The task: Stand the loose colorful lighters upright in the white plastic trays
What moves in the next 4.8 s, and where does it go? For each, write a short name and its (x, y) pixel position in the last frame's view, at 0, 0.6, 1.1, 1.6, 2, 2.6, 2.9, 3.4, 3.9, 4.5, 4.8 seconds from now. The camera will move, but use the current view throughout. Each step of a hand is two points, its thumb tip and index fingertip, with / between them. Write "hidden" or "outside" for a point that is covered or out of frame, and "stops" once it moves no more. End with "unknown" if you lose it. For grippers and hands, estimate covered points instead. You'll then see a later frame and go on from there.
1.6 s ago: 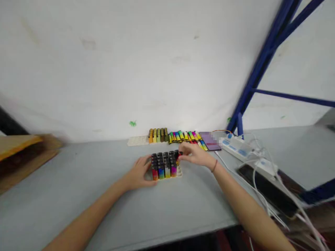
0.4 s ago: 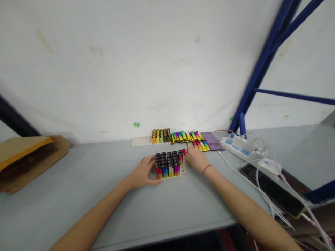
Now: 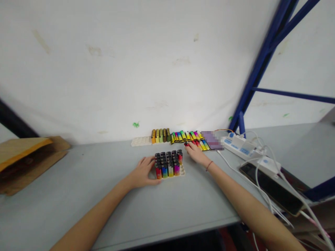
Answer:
red and yellow lighter: (187, 146) (192, 149) (193, 149) (192, 149) (193, 149) (191, 148) (190, 155) (183, 161) stops
right hand: (186, 147)/(186, 150) (191, 140)/(189, 150) (193, 145)/(189, 147) (192, 143)/(188, 148) (192, 144)/(188, 146) (189, 141)/(190, 148) (185, 146)/(187, 149) (183, 160)/(185, 157) (189, 147)/(189, 147) (191, 151)/(189, 150) (187, 141)/(188, 142)

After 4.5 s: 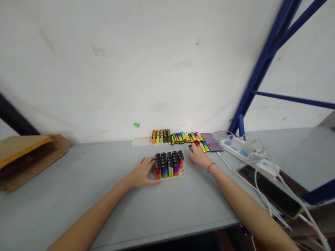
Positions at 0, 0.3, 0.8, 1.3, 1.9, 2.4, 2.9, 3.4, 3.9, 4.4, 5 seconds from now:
silver and yellow lighter: (191, 149) (191, 150) (191, 149) (189, 153) (191, 145) (197, 145) (197, 144) (197, 148) (185, 163) (182, 165) (182, 166)
right hand: (190, 152)/(188, 151) (186, 142)/(188, 143) (190, 139)/(189, 146) (184, 146)/(189, 153) (187, 143)/(194, 149) (193, 142)/(196, 147) (193, 142)/(197, 147) (191, 140)/(192, 145) (184, 164)/(186, 158) (181, 167)/(180, 162) (185, 149)/(187, 151)

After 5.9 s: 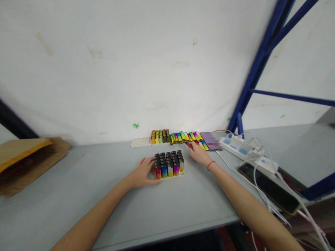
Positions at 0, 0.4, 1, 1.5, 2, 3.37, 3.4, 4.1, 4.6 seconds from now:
red and yellow lighter: (190, 146) (188, 149) (191, 146) (196, 144) (197, 144) (190, 157) (191, 157) (184, 167) (184, 167)
right hand: (190, 148)/(188, 149) (186, 140)/(183, 147) (184, 144)/(191, 151) (190, 141)/(195, 149) (192, 142)/(194, 149) (187, 155)/(189, 154) (188, 156)/(191, 154) (183, 170)/(186, 163) (183, 171)/(185, 165)

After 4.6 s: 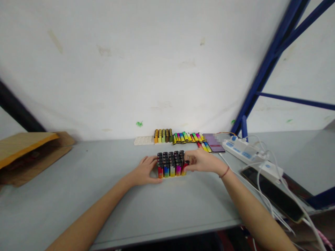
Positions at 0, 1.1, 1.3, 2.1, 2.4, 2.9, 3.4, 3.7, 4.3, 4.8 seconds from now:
white tray of black-capped rainbow lighters: (173, 167) (173, 167) (173, 167) (173, 167) (173, 166) (147, 158) (123, 150) (110, 146) (140, 140) (144, 138)
white plastic slotted tray: (144, 140) (144, 140) (144, 140) (144, 140) (144, 140) (144, 140) (143, 141) (141, 155) (156, 165) (156, 165)
red and yellow lighter: (185, 167) (185, 168) (185, 169) (184, 168) (184, 168) (158, 159) (134, 151) (120, 146) (149, 141) (153, 139)
red and yellow lighter: (200, 146) (200, 146) (200, 146) (200, 148) (193, 151) (180, 151) stops
silver and yellow lighter: (205, 147) (205, 147) (205, 147) (204, 146) (196, 150) (184, 148) stops
blue and yellow lighter: (208, 147) (208, 147) (208, 147) (207, 145) (200, 149) (187, 147) stops
right hand: (184, 172)/(186, 166) (186, 171)/(188, 167) (187, 173)/(190, 167) (198, 152)/(202, 148) (193, 157)/(194, 158) (182, 159)/(182, 153) (143, 153)/(143, 146) (140, 164)/(140, 163) (163, 174)/(157, 172) (163, 170)/(159, 169)

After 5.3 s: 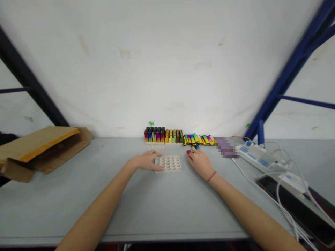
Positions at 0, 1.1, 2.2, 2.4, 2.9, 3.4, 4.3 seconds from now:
white plastic slotted tray: (168, 163) (181, 164) (181, 163) (180, 163) (182, 163) (190, 167) (191, 169)
red and yellow lighter: (189, 153) (193, 151) (204, 150) (206, 150) (205, 150) (199, 152) (181, 158)
left hand: (163, 169)/(162, 157) (177, 173)/(176, 153) (177, 172)/(176, 154) (173, 174)/(172, 153) (174, 174)/(173, 157) (181, 178)/(180, 159) (183, 182)/(181, 161)
right hand: (189, 156)/(189, 159) (192, 149)/(190, 154) (199, 147)/(201, 156) (201, 147)/(203, 155) (200, 147)/(203, 156) (192, 149)/(197, 151) (182, 158)/(179, 153)

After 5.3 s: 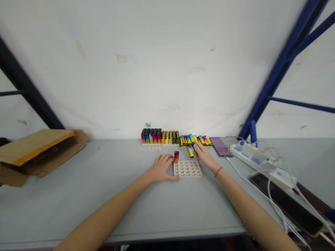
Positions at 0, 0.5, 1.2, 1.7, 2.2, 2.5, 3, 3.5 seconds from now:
blue and yellow lighter: (196, 151) (200, 150) (201, 147) (206, 147) (204, 148) (204, 148) (201, 148) (182, 156)
right hand: (194, 144)/(192, 148) (200, 139)/(197, 149) (193, 144)/(197, 151) (201, 145)/(204, 152) (199, 145)/(203, 154) (198, 145)/(202, 155) (196, 145)/(197, 151) (182, 157)/(181, 153)

